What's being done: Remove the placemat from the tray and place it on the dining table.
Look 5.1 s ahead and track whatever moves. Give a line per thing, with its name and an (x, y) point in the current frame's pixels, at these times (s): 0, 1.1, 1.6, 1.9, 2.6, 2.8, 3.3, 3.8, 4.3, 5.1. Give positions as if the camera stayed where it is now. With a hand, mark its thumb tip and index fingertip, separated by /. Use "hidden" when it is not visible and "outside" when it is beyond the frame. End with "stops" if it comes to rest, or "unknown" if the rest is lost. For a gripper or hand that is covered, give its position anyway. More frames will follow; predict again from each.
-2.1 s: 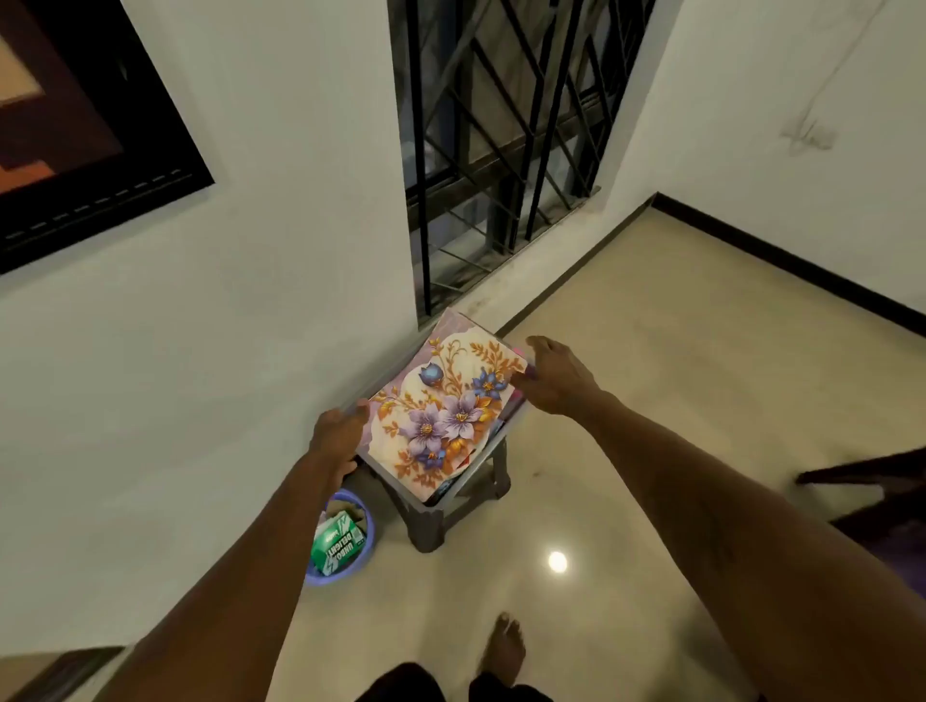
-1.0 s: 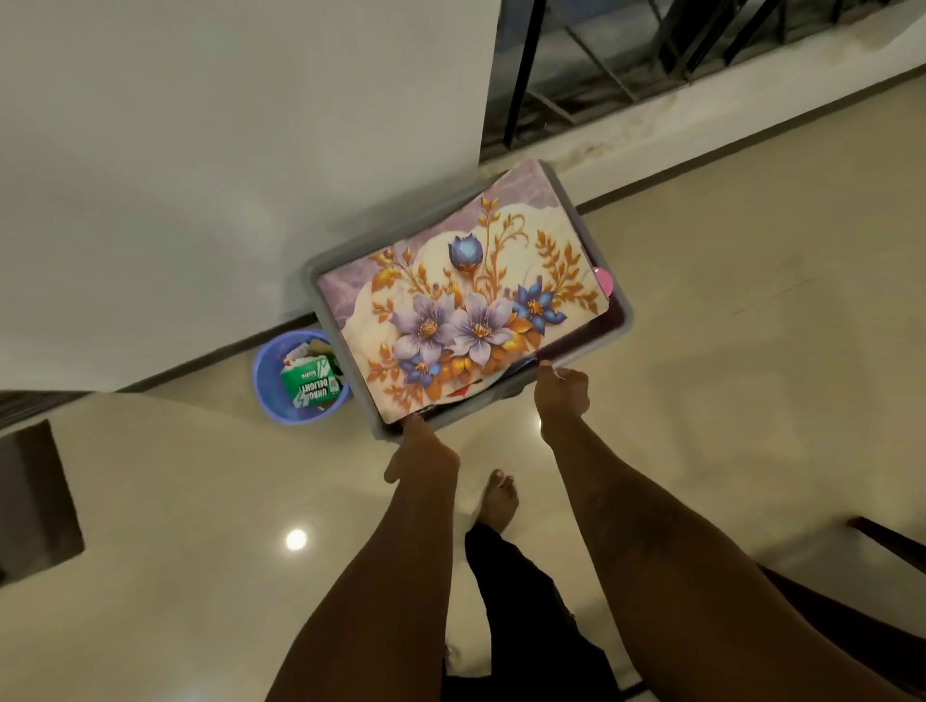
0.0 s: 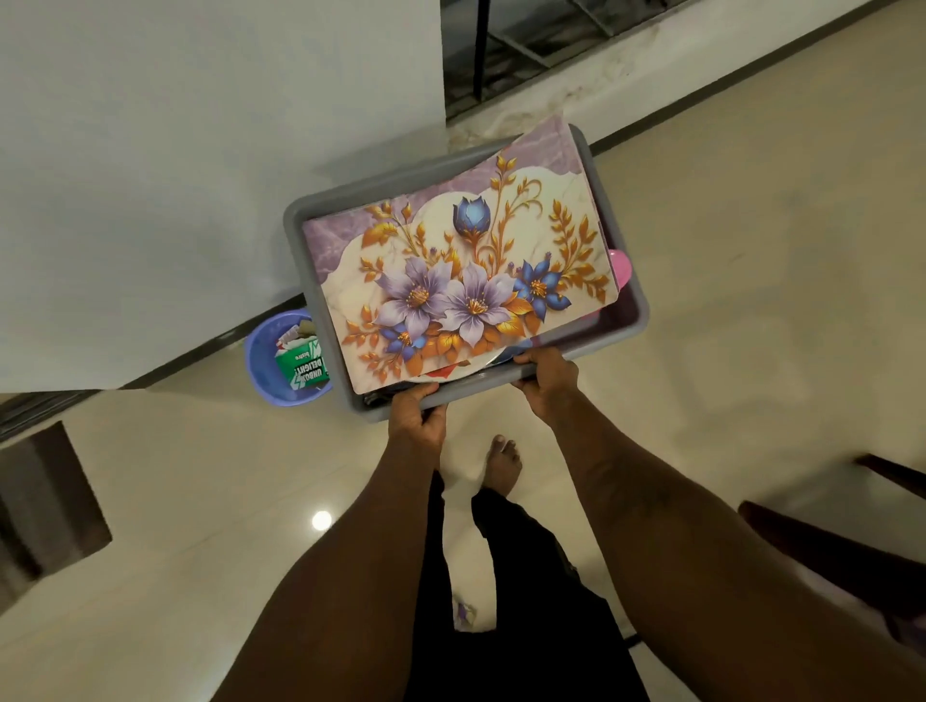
gray plastic tray: (466, 272) (794, 549) outside outside outside outside outside outside outside outside
floral placemat: (463, 261) (802, 523) outside outside outside outside outside outside outside outside
left hand: (440, 388)/(436, 374) (569, 517)/(586, 483) (559, 637)/(594, 622) outside outside outside outside outside outside outside
right hand: (519, 361)/(523, 354) (647, 629)/(660, 627) outside outside outside outside outside outside outside outside

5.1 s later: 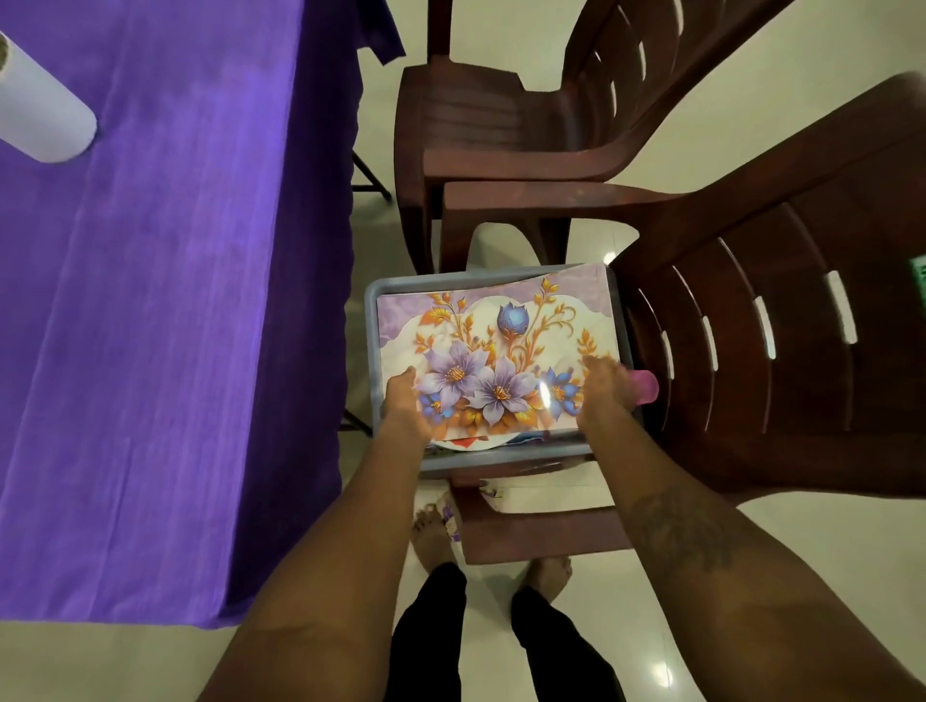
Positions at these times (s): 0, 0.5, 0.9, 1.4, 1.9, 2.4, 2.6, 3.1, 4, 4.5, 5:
floral placemat: (499, 355) (500, 357) (491, 356) (510, 344) (543, 375) (299, 490) (222, 507) (58, 532) outside (154, 400) (168, 408)
left hand: (414, 365)/(430, 380) (426, 389)/(418, 394) (457, 412)/(445, 420) (495, 413)/(522, 432) (472, 389)/(494, 381) (142, 538)/(186, 500) (52, 570)/(69, 527) outside outside outside outside
right hand: (588, 360)/(590, 365) (588, 352)/(611, 349) (588, 348)/(584, 347) (606, 336)/(604, 323) (695, 355)/(624, 362) (427, 423)/(414, 411) (315, 449)/(336, 433) (117, 461)/(170, 441) (86, 395)/(105, 389) (213, 392)/(237, 394) (218, 407)/(253, 413)

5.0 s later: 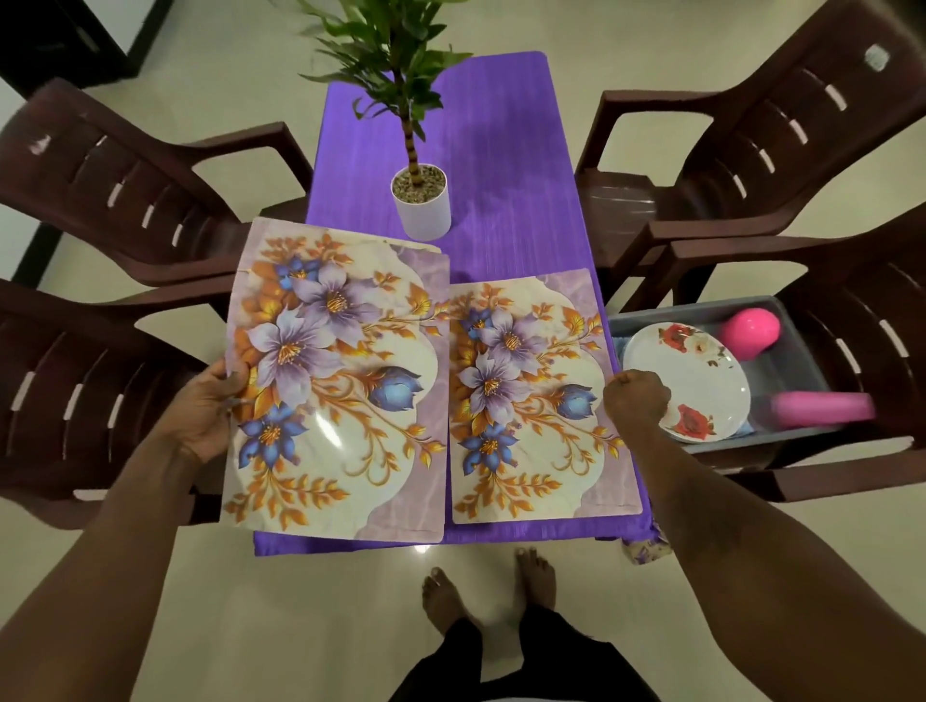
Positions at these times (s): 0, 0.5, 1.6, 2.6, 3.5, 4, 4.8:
floral placemat: (340, 379) (372, 401) (398, 401) (386, 407) (366, 385) stops
floral placemat: hidden hidden (219, 422) (138, 392) (180, 418) outside outside
left hand: (243, 369)/(260, 352) (287, 371)/(307, 357) (148, 420)/(155, 420) (9, 414)/(21, 395) (61, 427)/(82, 420) outside outside
right hand: (615, 379)/(630, 385) (614, 367)/(627, 373) (449, 387)/(463, 387) (451, 400)/(465, 399) (261, 381)/(263, 385) outside/(18, 418) outside

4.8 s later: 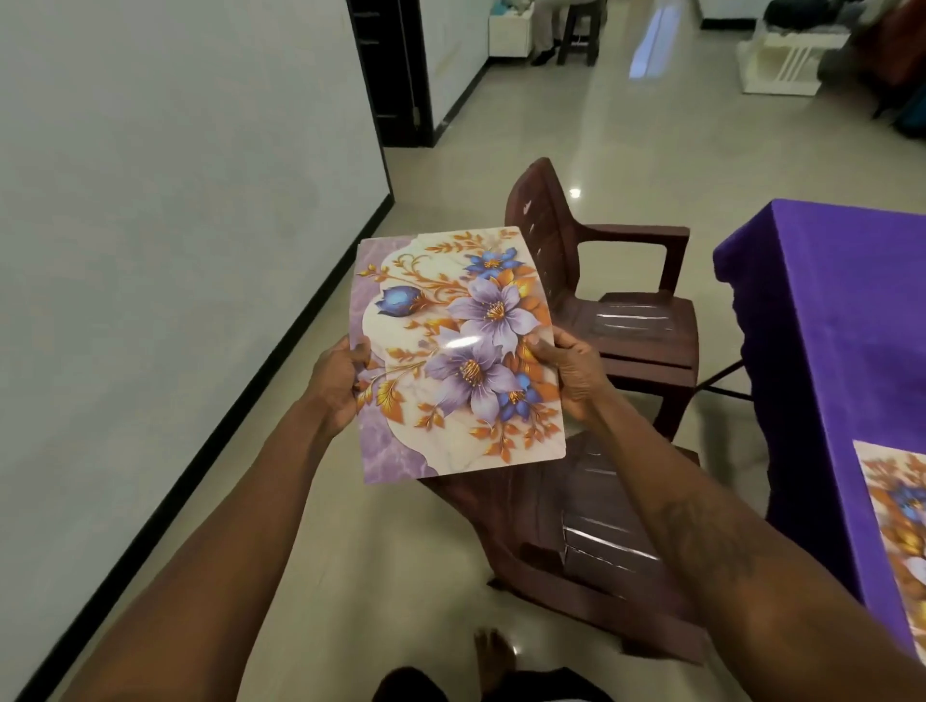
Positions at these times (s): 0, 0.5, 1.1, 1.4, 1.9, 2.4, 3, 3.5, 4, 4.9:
floral placemat: (456, 355) (407, 273) (408, 200) (446, 158) (522, 127) (597, 106) (708, 121) (808, 160) (858, 249) (827, 296)
left hand: (370, 347)/(381, 338) (338, 251)/(353, 250) (365, 174)/(377, 178) (411, 132)/(420, 138) (498, 105)/(505, 110) (585, 85)/(584, 90) (729, 81)/(724, 90) (857, 104)/(851, 114) outside outside
right hand: (528, 348)/(523, 342) (453, 264)/(458, 263) (444, 187)/(454, 195) (484, 146)/(489, 154) (553, 127)/(555, 131) (620, 101)/(627, 118) (737, 130)/(737, 138) (811, 167)/(806, 177) (835, 213)/(831, 215) (820, 248)/(811, 256)

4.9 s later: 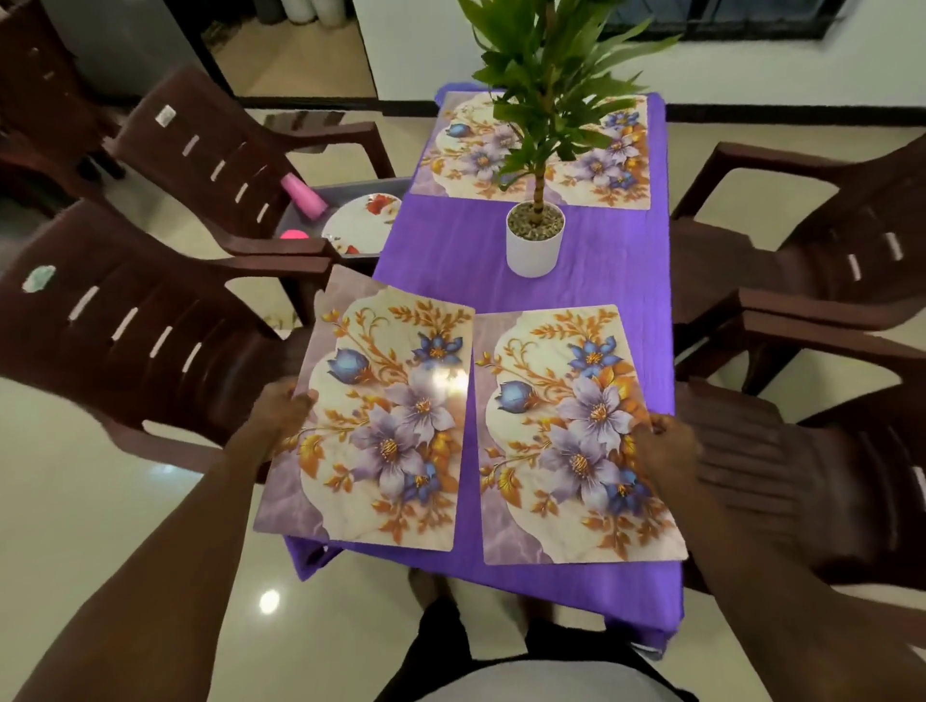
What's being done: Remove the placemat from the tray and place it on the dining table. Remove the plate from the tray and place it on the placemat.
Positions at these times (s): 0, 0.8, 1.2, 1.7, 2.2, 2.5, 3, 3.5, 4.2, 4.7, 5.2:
floral placemat: (567, 434) (583, 403) (575, 400) (578, 398) (581, 390) stops
floral placemat: (376, 417) (407, 420) (413, 402) (426, 394) (427, 387) (421, 385) (425, 352) stops
left hand: (316, 395)/(316, 401) (340, 396)/(330, 392) (348, 378)/(335, 375) (352, 376)/(339, 371) (388, 407)/(386, 385) (392, 429)/(385, 403) (289, 484)/(281, 454) (110, 465)/(111, 429) outside outside/(15, 229) (29, 168)/(50, 152)
right hand: (642, 423)/(641, 427) (642, 403)/(648, 408) (604, 424)/(617, 419) (530, 437)/(548, 422) (502, 443)/(522, 427) (486, 448)/(504, 429) (363, 463)/(376, 434) (194, 441)/(208, 416) (66, 328)/(83, 317) (50, 220)/(68, 219) (60, 165)/(82, 169)

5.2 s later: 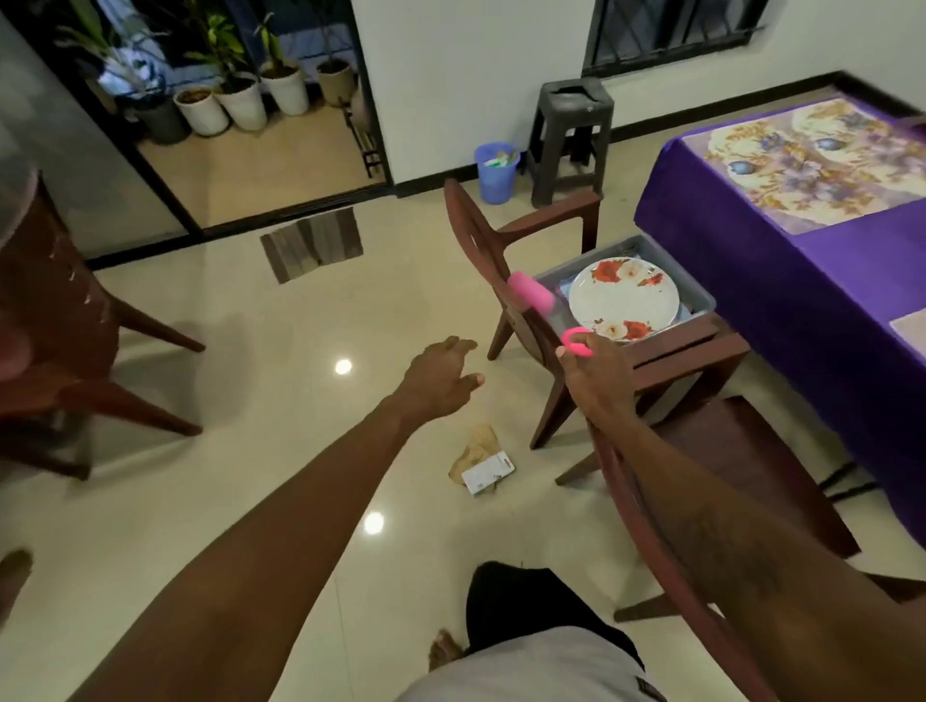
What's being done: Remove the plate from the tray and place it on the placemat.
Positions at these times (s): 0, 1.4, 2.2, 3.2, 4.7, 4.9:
white plate with red roses: (624, 298) (624, 298) (624, 298) (619, 297) (693, 135) (730, 137)
white plate with red roses: hidden hidden hidden hidden (683, 104) (700, 87)
left hand: (479, 369)/(470, 337) (494, 124)/(507, 118) (595, 153)/(609, 160) (631, 265)/(637, 269) (706, 70)/(693, 97) (712, 49)/(699, 70)
right hand: (564, 342)/(570, 337) (534, 167)/(543, 176) (591, 203)/(593, 217) (586, 317)/(581, 329) (698, 145)/(693, 153) (711, 147)/(708, 155)

